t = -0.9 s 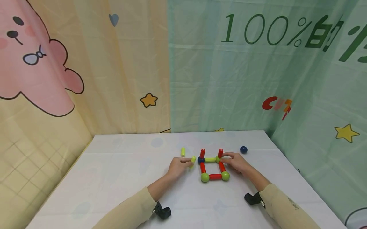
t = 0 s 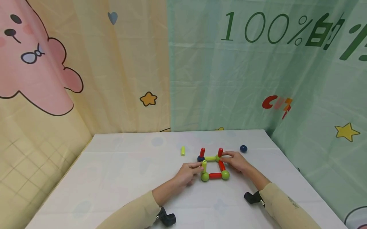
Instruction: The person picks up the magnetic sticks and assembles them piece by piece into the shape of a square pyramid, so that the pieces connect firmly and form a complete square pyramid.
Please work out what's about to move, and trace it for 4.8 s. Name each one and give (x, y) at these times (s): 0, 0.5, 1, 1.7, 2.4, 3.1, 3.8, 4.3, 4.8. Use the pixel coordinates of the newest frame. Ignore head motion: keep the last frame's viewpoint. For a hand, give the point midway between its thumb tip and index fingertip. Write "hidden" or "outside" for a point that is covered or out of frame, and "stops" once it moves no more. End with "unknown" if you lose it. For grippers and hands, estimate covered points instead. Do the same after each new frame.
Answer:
lime green magnetic stick: (204, 167) (205, 168) (200, 164) (198, 154) stops
left hand: (203, 167) (206, 173) (200, 170) (195, 159) (196, 157) (195, 156) (183, 150) (185, 152) (186, 154)
right hand: (220, 158) (220, 157) (221, 161) (222, 174) (222, 161) (215, 157) stops

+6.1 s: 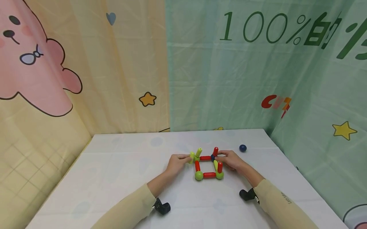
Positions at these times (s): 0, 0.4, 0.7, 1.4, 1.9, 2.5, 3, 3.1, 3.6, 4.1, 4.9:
lime green magnetic stick: (191, 158) (196, 163) (199, 166) (200, 167) (201, 167) stops
left hand: (191, 158) (196, 163) (199, 166) (199, 168) (200, 168) (204, 167) (198, 159) (197, 156) (201, 154) (202, 158) (198, 159)
right hand: (214, 158) (214, 157) (214, 157) (221, 163) (217, 170) (214, 169) (218, 156) (218, 152) (212, 153) (210, 157) (213, 155)

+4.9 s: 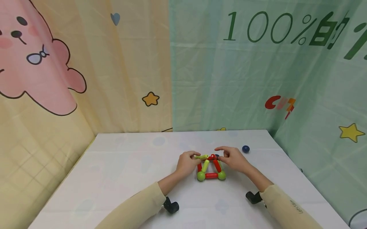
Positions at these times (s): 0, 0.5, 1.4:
left hand: (200, 159) (201, 173) (201, 175)
right hand: (216, 155) (236, 147) (246, 147)

